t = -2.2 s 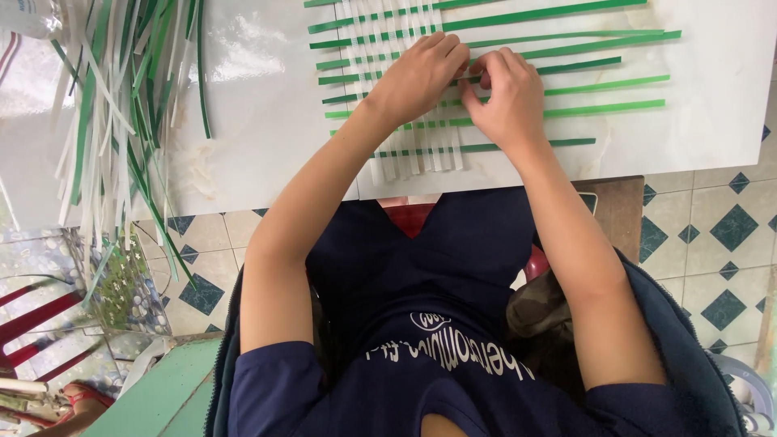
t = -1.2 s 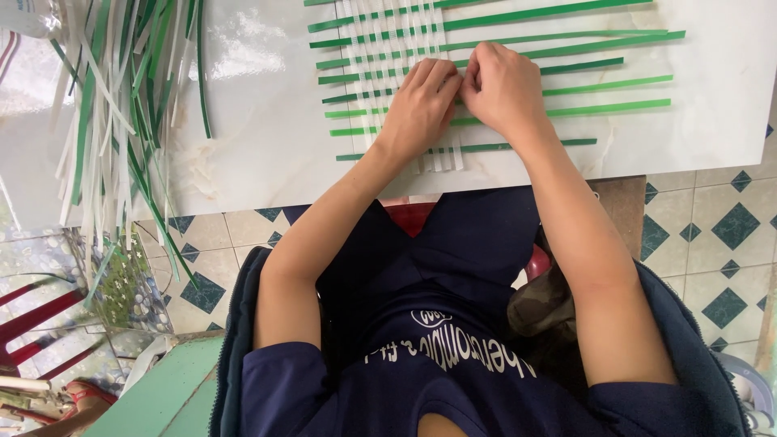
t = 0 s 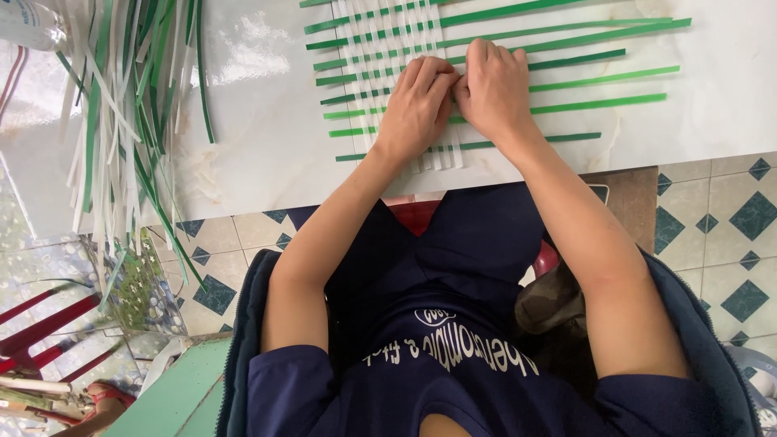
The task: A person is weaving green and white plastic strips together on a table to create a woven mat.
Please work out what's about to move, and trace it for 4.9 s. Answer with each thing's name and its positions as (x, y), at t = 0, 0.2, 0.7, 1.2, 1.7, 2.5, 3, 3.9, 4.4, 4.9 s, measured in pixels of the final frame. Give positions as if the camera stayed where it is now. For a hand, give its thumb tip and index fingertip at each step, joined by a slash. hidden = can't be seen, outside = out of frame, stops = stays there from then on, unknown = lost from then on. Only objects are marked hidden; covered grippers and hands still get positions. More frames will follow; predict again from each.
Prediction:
right hand: (471, 72)/(475, 71) (475, 73)/(476, 73) (475, 74)/(471, 70) (468, 78)/(467, 77) (474, 80)/(471, 79) (470, 77)/(473, 80) (469, 76)/(473, 79) (479, 86)/(473, 88) (483, 72)/(468, 69) (475, 73)/(465, 69)

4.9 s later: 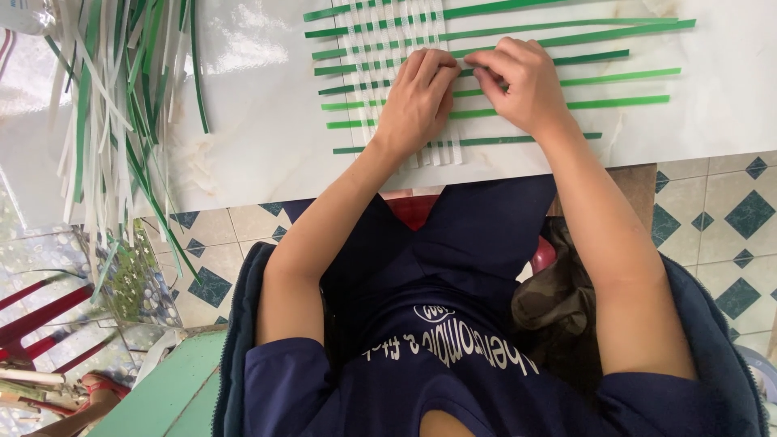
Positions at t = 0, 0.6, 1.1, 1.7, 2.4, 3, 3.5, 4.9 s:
right hand: (478, 65)/(469, 60) (475, 65)/(480, 64) (477, 69)/(481, 69) (483, 63)/(484, 59) (473, 62)/(480, 61) (474, 67)/(478, 70) (471, 62)/(477, 61) (491, 51)/(491, 57)

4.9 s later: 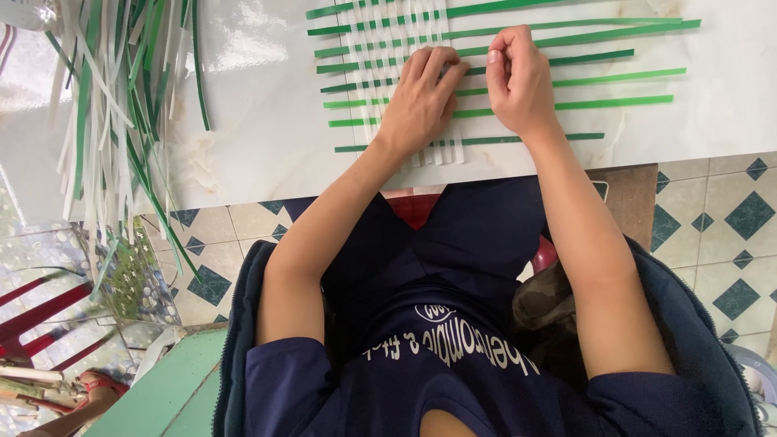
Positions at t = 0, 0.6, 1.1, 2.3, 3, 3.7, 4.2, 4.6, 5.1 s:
left hand: (441, 86)/(463, 68) (443, 84)/(458, 71) (442, 84)/(462, 68) (439, 85)/(462, 70) (439, 82)/(453, 76) (351, 87)/(354, 63) (351, 87)/(354, 63) (357, 90)/(355, 57) (359, 92)/(356, 58)
right hand: (495, 50)/(495, 56) (498, 50)/(498, 55) (497, 51)/(498, 55) (495, 51)/(496, 55) (496, 53)/(495, 56) (465, 72)/(463, 52) (466, 69)/(464, 53) (464, 70)/(455, 48) (463, 69)/(453, 51)

